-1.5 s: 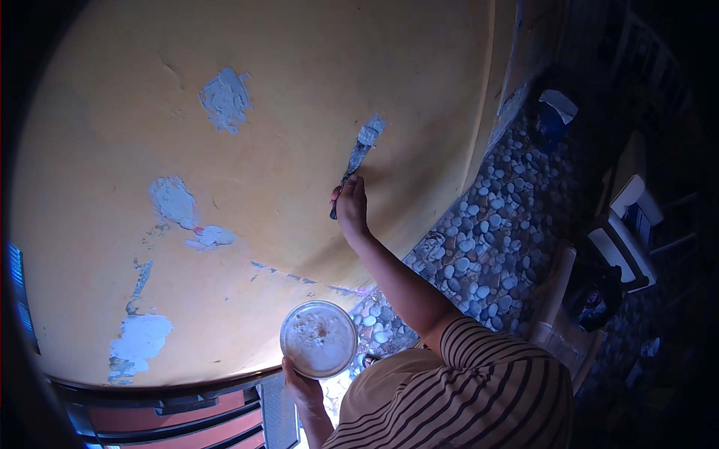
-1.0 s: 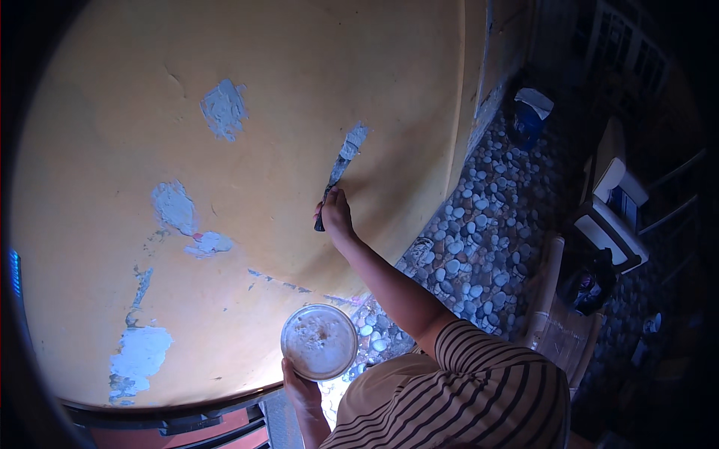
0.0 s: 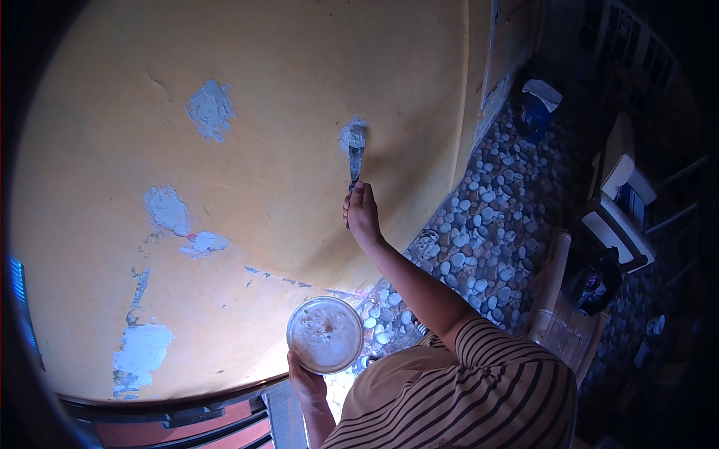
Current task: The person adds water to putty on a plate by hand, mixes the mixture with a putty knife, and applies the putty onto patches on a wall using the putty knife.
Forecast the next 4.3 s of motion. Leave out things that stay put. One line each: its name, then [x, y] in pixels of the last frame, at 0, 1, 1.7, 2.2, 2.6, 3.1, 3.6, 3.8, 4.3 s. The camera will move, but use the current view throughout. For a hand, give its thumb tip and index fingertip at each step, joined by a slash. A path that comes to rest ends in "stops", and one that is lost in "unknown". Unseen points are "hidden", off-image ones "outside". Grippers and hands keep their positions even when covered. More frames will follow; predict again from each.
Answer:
putty knife with black handle: [354, 177] [361, 165] [368, 177] [372, 174] [375, 173] [373, 159] [374, 165] [357, 171] [337, 183]
right hand: [355, 185]/[348, 195] [364, 168]/[354, 180] [374, 175]/[375, 183] [374, 173]/[375, 180] [380, 175]/[378, 183] [375, 149]/[373, 157] [375, 166]/[374, 171] [353, 180]/[356, 181] [332, 192]/[338, 190]

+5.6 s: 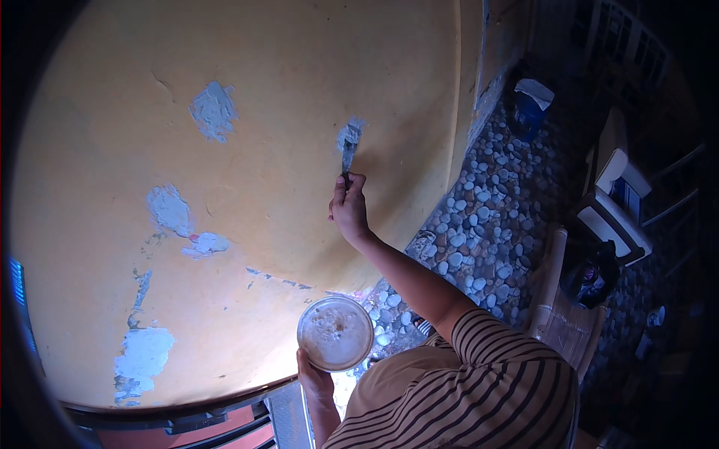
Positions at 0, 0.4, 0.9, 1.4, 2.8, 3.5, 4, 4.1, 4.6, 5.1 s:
putty knife with black handle: [346, 172] [348, 184] [358, 162] [352, 163] [387, 264] [391, 246] [384, 248] [388, 249] [388, 204] [371, 174]
round plate of putty: [336, 333] [333, 334] [333, 334] [335, 331] [339, 302] [364, 293] [378, 295] [386, 290] [364, 305] [353, 320]
left hand: [301, 349]/[312, 336] [298, 351]/[310, 337] [299, 351]/[310, 336] [300, 347]/[312, 333] [300, 322]/[311, 313] [322, 308]/[335, 300] [338, 299]/[352, 296] [341, 297]/[355, 294] [323, 318]/[335, 308] [314, 336]/[323, 323]
right hand: [340, 180]/[345, 182] [340, 196]/[345, 197] [350, 169]/[355, 172] [347, 172]/[351, 176] [403, 262]/[397, 257] [398, 237]/[390, 237] [398, 232]/[389, 233] [399, 235]/[390, 237] [406, 211]/[398, 208] [375, 190]/[373, 171]

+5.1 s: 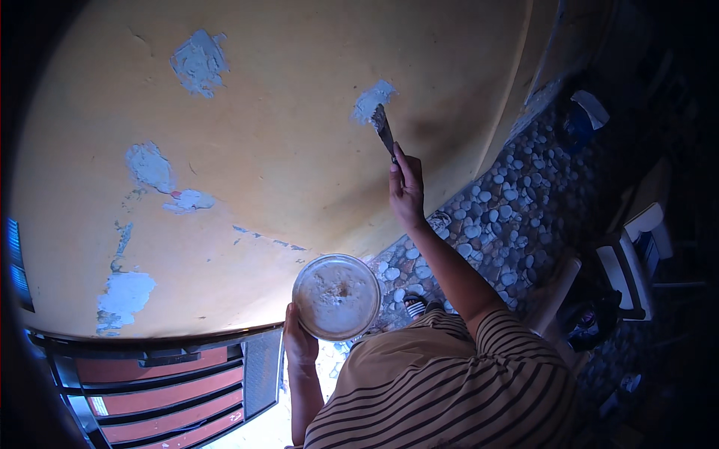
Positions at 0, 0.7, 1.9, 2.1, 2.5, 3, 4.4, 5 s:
putty knife with black handle: [391, 148] [385, 135] [399, 135] [392, 133] [395, 142] [369, 137] [366, 145] [360, 145]
round plate of putty: [336, 297] [330, 310] [338, 309] [339, 310] [337, 309] [330, 312] stops
left hand: [292, 304]/[305, 294] [290, 321]/[300, 308] [293, 318]/[310, 306] [298, 318]/[310, 306] [293, 317]/[308, 305] [288, 322]/[300, 309] stops
right hand: [392, 167]/[394, 145] [385, 149]/[388, 130] [399, 148]/[402, 130] [395, 147]/[398, 129] [390, 162]/[399, 142] [358, 159]/[371, 139] [349, 162]/[367, 145] [341, 161]/[362, 146]

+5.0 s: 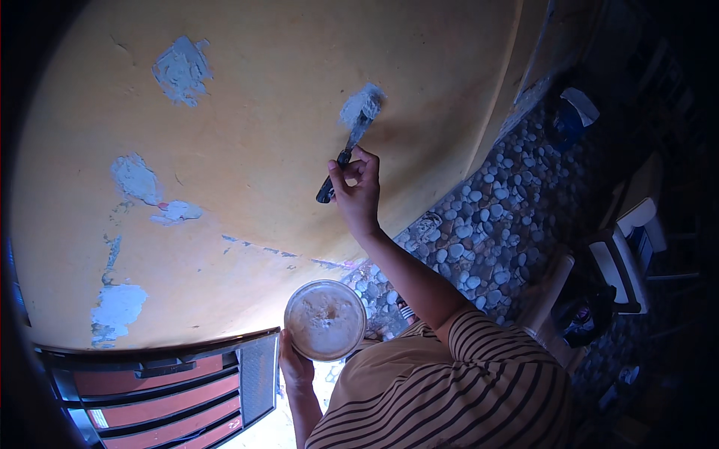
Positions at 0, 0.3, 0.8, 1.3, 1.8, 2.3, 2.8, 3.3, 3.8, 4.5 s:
putty knife with black handle: [348, 149] [321, 169] [322, 176] [344, 153] [346, 150] [338, 156] [393, 164] [392, 132] [388, 120] [419, 106]
round plate of putty: [325, 320] [325, 320] [325, 319] [326, 318] [327, 320] [327, 321] [329, 323] [339, 323] [348, 329] [405, 278]
left hand: [284, 332]/[297, 318] [285, 332]/[297, 319] [283, 331]/[298, 317] [285, 328]/[299, 316] [285, 331]/[299, 317] [287, 332]/[299, 320] [290, 335]/[302, 322] [300, 339]/[311, 325] [312, 350]/[320, 334] [373, 308]/[375, 293]
right hand: [329, 167]/[350, 151] [307, 188]/[326, 170] [311, 192]/[328, 175] [329, 170]/[346, 157] [331, 168]/[347, 155] [323, 174]/[341, 161] [392, 189]/[397, 170] [412, 138]/[409, 124] [406, 124]/[402, 111] [438, 108]/[433, 96]

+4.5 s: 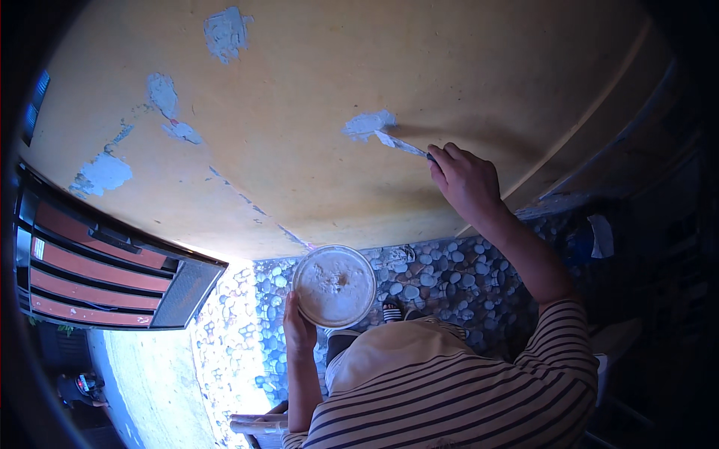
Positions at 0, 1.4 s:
round plate of putty: [334, 286] [320, 280]
left hand: [292, 293]/[304, 282] [278, 274]/[292, 268]
right hand: [436, 163]/[438, 151] [419, 161]/[426, 152]

